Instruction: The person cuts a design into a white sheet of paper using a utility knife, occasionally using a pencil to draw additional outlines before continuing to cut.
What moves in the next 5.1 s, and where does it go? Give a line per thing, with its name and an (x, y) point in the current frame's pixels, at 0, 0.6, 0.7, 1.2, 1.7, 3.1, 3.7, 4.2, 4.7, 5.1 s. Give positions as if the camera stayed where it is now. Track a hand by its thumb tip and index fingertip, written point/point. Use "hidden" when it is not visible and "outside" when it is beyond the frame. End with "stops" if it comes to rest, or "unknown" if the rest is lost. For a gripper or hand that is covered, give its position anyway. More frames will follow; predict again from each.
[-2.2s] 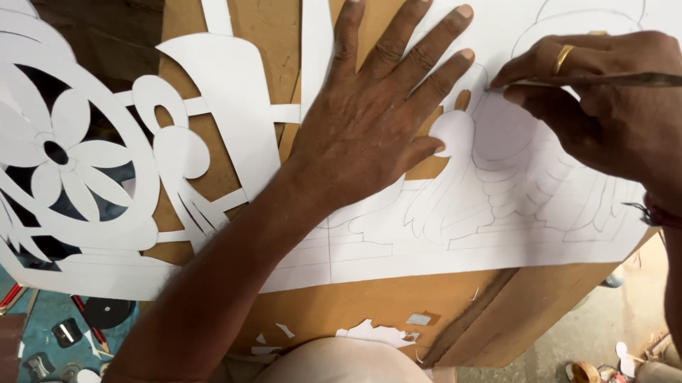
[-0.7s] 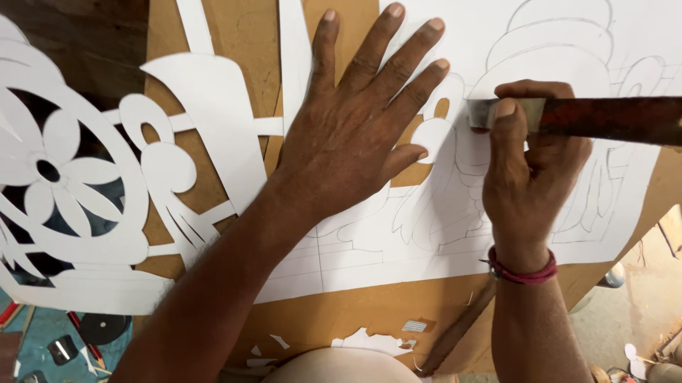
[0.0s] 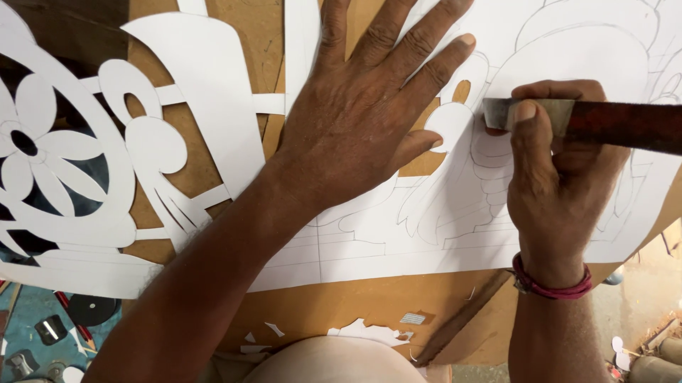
flat knife with red-brown handle: (597, 121) (593, 139) (593, 142) (603, 149) (591, 143) (586, 131) (631, 154) (638, 136) (640, 152) (643, 143)
left hand: (437, 145)/(457, 52) (439, 144)/(460, 50) (438, 144)/(460, 49) (438, 149)/(462, 51) (440, 145)/(457, 52) (444, 153)/(467, 53) (440, 157)/(470, 56) (436, 161)/(471, 63) (439, 155)/(473, 68) (472, 123)/(512, 62)
right hand: (525, 101)/(535, 104) (519, 117)/(515, 127) (517, 121)/(514, 127) (521, 128)/(521, 128) (510, 124)/(513, 118) (512, 118)/(518, 120) (532, 131)/(525, 129) (539, 124)/(523, 125) (554, 119)/(542, 115) (553, 123)/(534, 121)

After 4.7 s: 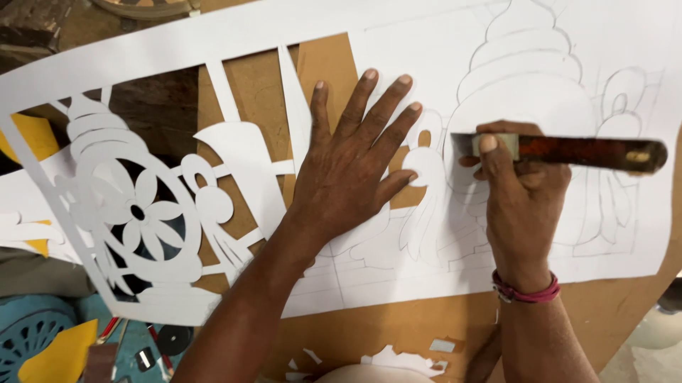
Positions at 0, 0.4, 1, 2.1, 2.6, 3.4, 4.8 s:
flat knife with red-brown handle: (559, 150) (558, 142) (558, 169) (565, 211) (554, 212) (552, 204) (487, 43)
white paper sheet with cut-out design: (310, 164) (310, 164) (310, 164) (307, 167) (308, 168) (339, 200) (380, 164)
left hand: (414, 179)/(417, 108) (435, 149)/(449, 99) (459, 145)/(445, 148) (365, 76)/(363, 26) (373, 90)/(359, 1) (395, 120)/(386, 42) outside
right hand: (482, 135)/(477, 134) (481, 138)/(471, 139) (486, 156)/(475, 152) (512, 181)/(505, 170) (501, 183)/(494, 175) (498, 178)/(489, 171) (348, 9)/(346, 8)

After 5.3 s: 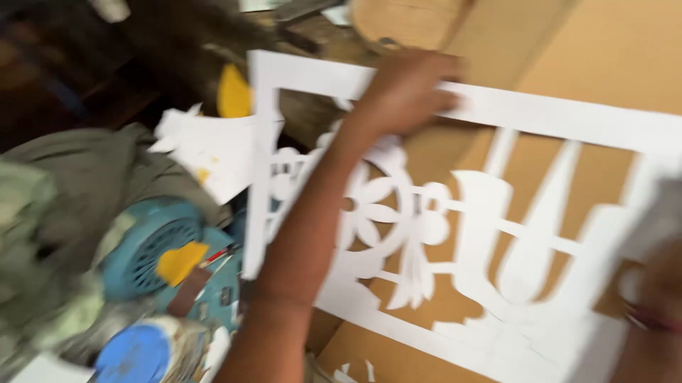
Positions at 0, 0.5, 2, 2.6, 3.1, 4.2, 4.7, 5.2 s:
flat knife with red-brown handle: outside outside (667, 165) (634, 141) (629, 173) (620, 207) (601, 200) (602, 183)
white paper sheet with cut-out design: (538, 236) (456, 209) (435, 191) stops
left hand: (454, 103)/(448, 84) (411, 53)/(408, 31) (515, 241)/(517, 182) (513, 238)/(512, 184) (516, 241)/(513, 186) (512, 243)/(511, 189) (511, 238)/(507, 187) (509, 236)/(504, 182)
right hand: (671, 162)/(669, 155) (680, 188)/(669, 180) (604, 143)/(589, 158) (592, 131)/(576, 144) (568, 155)/(561, 167) (551, 198)/(554, 191) (539, 191)/(539, 184) (538, 183)/(539, 173)

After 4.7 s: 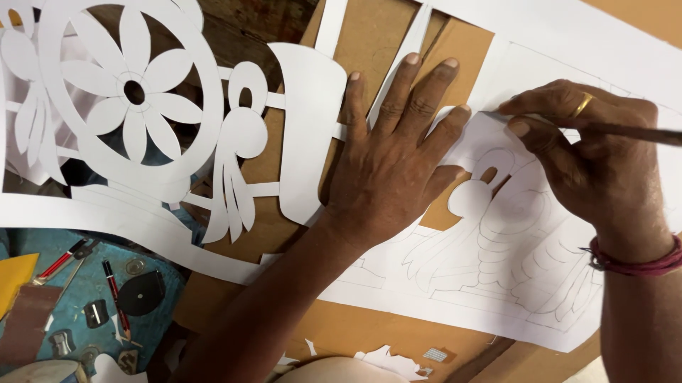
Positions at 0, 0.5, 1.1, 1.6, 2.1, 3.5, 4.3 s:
flat knife with red-brown handle: (591, 128) (593, 102) (610, 112) (641, 128) outside (625, 18) outside
left hand: (467, 180)/(463, 113) (466, 178)/(460, 107) (467, 174)/(462, 107) (459, 174)/(458, 108) (465, 173)/(467, 104) (457, 187)/(466, 87) (467, 185)/(470, 94)
right hand: (508, 120)/(509, 110) (507, 108)/(507, 91) (531, 111)/(531, 98) (553, 130)/(548, 126) (576, 22)/(572, 15) (533, 47)/(528, 34) (591, 73)/(584, 61)

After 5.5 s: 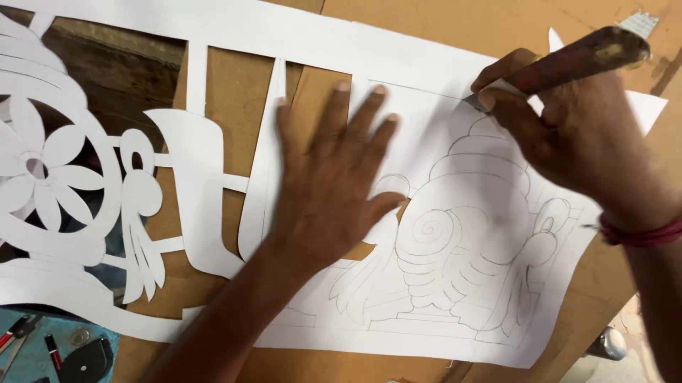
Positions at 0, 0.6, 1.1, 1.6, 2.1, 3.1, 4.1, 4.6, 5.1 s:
flat knife with red-brown handle: (559, 69) (574, 80) (589, 95) (599, 127) (582, 135) (598, 178) (572, 148) (560, 159) (569, 159)
left hand: (407, 205)/(392, 118) (420, 203)/(413, 112) (420, 203)/(412, 108) (419, 202)/(412, 108) (422, 201)/(415, 105) (422, 206)/(414, 110) (419, 205)/(408, 102) (418, 205)/(408, 103) (422, 208)/(411, 106)
right hand: (485, 94)/(487, 93) (497, 91)/(492, 98) (503, 104)/(500, 121) (528, 115)/(510, 120) (519, 116)/(494, 133) (529, 151)/(516, 143) (502, 126)/(498, 117) (494, 129)/(483, 122) (499, 127)/(482, 124)

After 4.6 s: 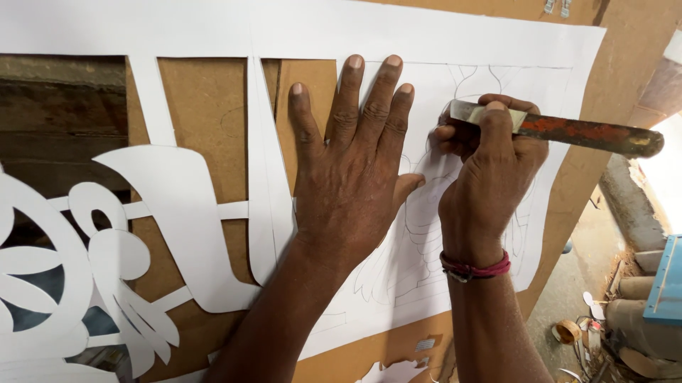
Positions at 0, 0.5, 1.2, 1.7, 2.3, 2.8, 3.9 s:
flat knife with red-brown handle: (556, 129) (563, 128) (548, 119) (542, 121) (553, 126) (564, 153) (542, 151)
left hand: (424, 185)/(406, 90) (428, 187)/(408, 93) (429, 186)/(412, 93) (429, 190)/(413, 94) (430, 191)/(415, 94) (427, 203)/(411, 109) (422, 184)/(409, 106)
right hand: (493, 108)/(482, 102) (498, 105)/(480, 104) (497, 109)/(478, 113) (493, 110)/(479, 119) (487, 121)/(481, 129) (503, 133)/(488, 130) (489, 133)/(474, 135)

